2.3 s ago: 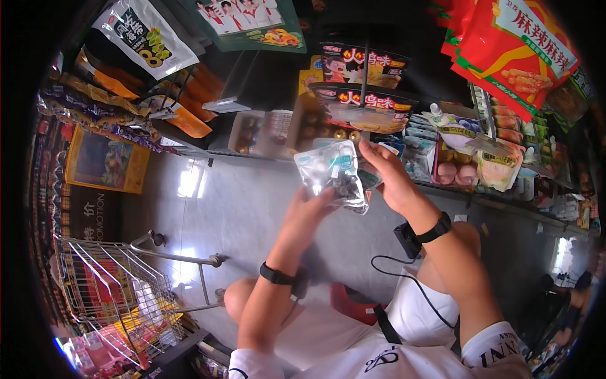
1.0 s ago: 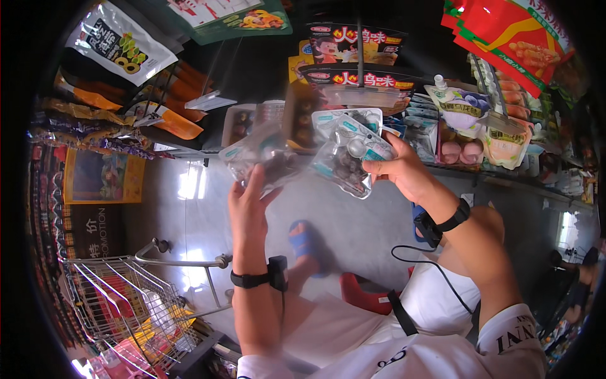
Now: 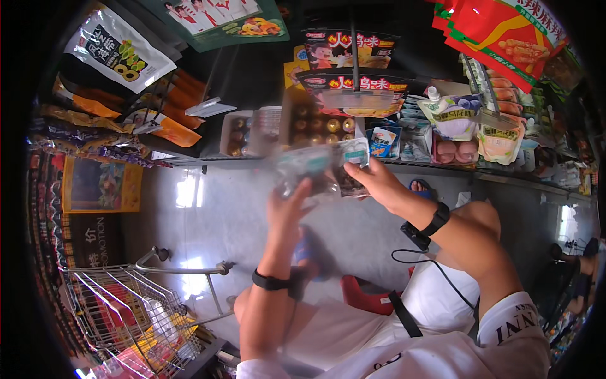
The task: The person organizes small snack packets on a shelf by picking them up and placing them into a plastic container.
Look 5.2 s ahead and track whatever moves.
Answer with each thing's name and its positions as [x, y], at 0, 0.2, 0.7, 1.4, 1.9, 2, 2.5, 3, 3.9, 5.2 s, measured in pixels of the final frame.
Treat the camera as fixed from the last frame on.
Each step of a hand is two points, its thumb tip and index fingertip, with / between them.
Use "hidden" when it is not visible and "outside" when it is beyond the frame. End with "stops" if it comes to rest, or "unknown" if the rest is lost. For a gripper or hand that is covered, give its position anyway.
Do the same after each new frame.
left hand: [308, 181]/[301, 177] [283, 173]/[273, 168] [323, 192]/[317, 181] [341, 197]/[325, 170] [316, 178]/[317, 180] [315, 178]/[315, 177] [302, 172]/[299, 161] [296, 168]/[298, 162] [329, 180]/[321, 172] [311, 174]/[318, 181]
right hand: [345, 169]/[346, 165] [357, 155]/[356, 153] [345, 164]/[336, 154] [340, 183]/[344, 152] [341, 192]/[341, 170] [345, 182]/[343, 164] [354, 167]/[349, 161] [350, 173]/[348, 162] [344, 182]/[345, 167] [338, 174]/[340, 164]

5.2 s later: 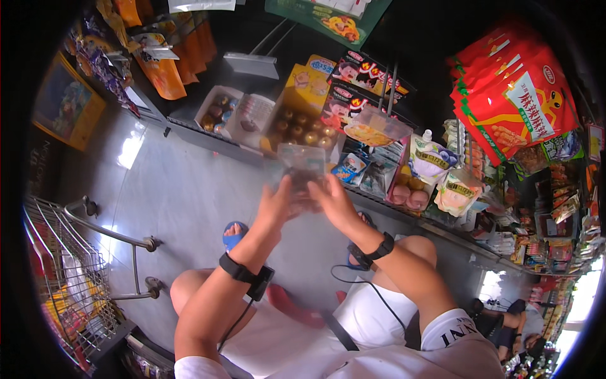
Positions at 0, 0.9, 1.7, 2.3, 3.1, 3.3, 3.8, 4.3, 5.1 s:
stack of clear snack packets with teal labels: [303, 174] [306, 189] [320, 175] [312, 179] [319, 185] [313, 173] [314, 171] [314, 167] [321, 184]
left hand: [289, 173]/[288, 183] [306, 191]/[307, 198] [316, 188]/[317, 181] [305, 170]/[309, 170] [308, 178]/[306, 182] [288, 162]/[286, 167] [273, 155]/[271, 162] [292, 167]/[279, 154] [326, 191]/[316, 177]
right hand: [310, 182]/[312, 174] [315, 193]/[315, 191] [338, 175]/[330, 170] [341, 179]/[338, 163] [345, 174]/[345, 160] [351, 167]/[349, 160] [346, 170]/[347, 161] [353, 167]/[352, 161] [341, 175]/[335, 169]

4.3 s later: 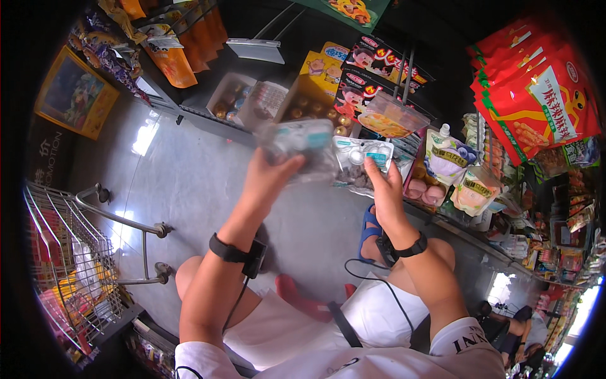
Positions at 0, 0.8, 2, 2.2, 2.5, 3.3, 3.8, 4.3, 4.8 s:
stack of clear snack packets with teal labels: [327, 156] [334, 174] [336, 187] [337, 189] [336, 189] [336, 194] stops
left hand: [304, 156]/[291, 141] [338, 183]/[328, 167] [332, 176]/[326, 163] [328, 173]/[324, 161] [325, 169]/[323, 162] [325, 169]/[324, 166] stops
right hand: [368, 158]/[368, 151] [355, 166]/[349, 159] [347, 172]/[351, 168] [348, 172]/[351, 169] [352, 168]/[355, 154] [351, 173]/[353, 163] [352, 174]/[354, 165] stops

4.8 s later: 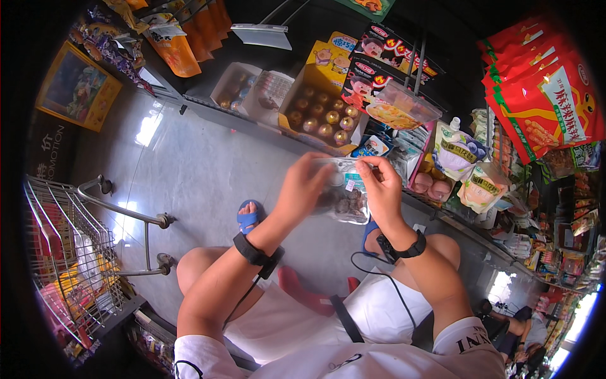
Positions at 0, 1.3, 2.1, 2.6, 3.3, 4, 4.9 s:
stack of clear snack packets with teal labels: [342, 189] [341, 192] [338, 193] [334, 198] [326, 174] hidden hidden
left hand: [331, 164]/[330, 160] [329, 170]/[326, 165] [329, 169]/[326, 165] [325, 179]/[323, 173] [316, 165]/[315, 163] [328, 114]/[315, 108] [339, 121]/[328, 109]
right hand: [361, 162]/[359, 160] [357, 164]/[357, 163] [354, 165]/[354, 163] [348, 176]/[349, 172] [343, 180]/[347, 164] [319, 213]/[326, 197] [324, 202]/[327, 194]

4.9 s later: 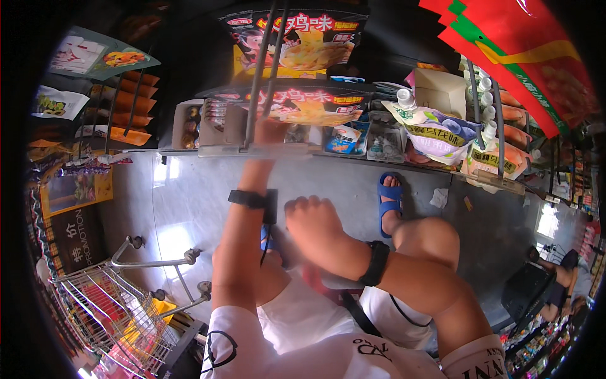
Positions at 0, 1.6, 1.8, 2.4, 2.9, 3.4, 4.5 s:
small bunch of clear snack packets with teal labels: hidden [371, 167] [328, 203] [308, 178] [297, 166] [291, 163] [301, 160]
left hand: [295, 120]/[281, 110] [279, 210]/[262, 202] [309, 205]/[294, 199] [279, 172]/[297, 167] [276, 172]/[288, 162] [280, 181]/[283, 163] [298, 188]/[299, 178]
right hand: [300, 221]/[300, 212] [372, 163]/[372, 153] [333, 198]/[329, 187] [319, 163]/[317, 157] [317, 167]/[317, 166] [308, 180]/[308, 172] [310, 174]/[311, 158]

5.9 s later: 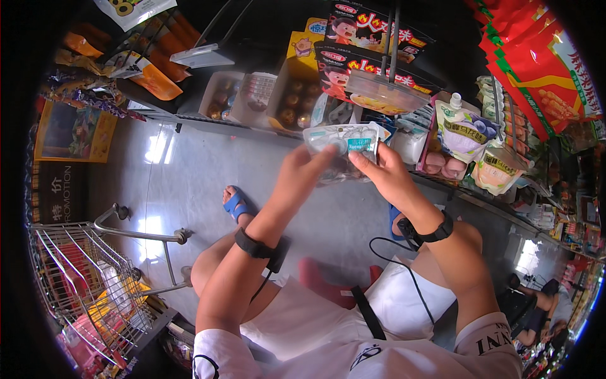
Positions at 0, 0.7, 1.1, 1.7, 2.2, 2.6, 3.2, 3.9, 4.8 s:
small bunch of clear snack packets with teal labels: [343, 152] [344, 148] [334, 146] [356, 158] [350, 163] [337, 166] [308, 114] [300, 113] [307, 106]
left hand: [330, 145]/[333, 150] [340, 159]/[336, 159] [328, 163]/[317, 152] [335, 156]/[328, 154] [338, 176]/[330, 170] [332, 179]/[313, 164] [325, 187]/[308, 175] [316, 184]/[300, 175] [330, 188]/[313, 176]
right hand: [353, 156]/[351, 150] [359, 148]/[357, 142] [362, 145]/[353, 149] [368, 154]/[359, 148] [362, 163]/[355, 159] [352, 173]/[345, 161] [324, 114]/[327, 112] [331, 111]/[335, 99] [420, 135]/[423, 133]

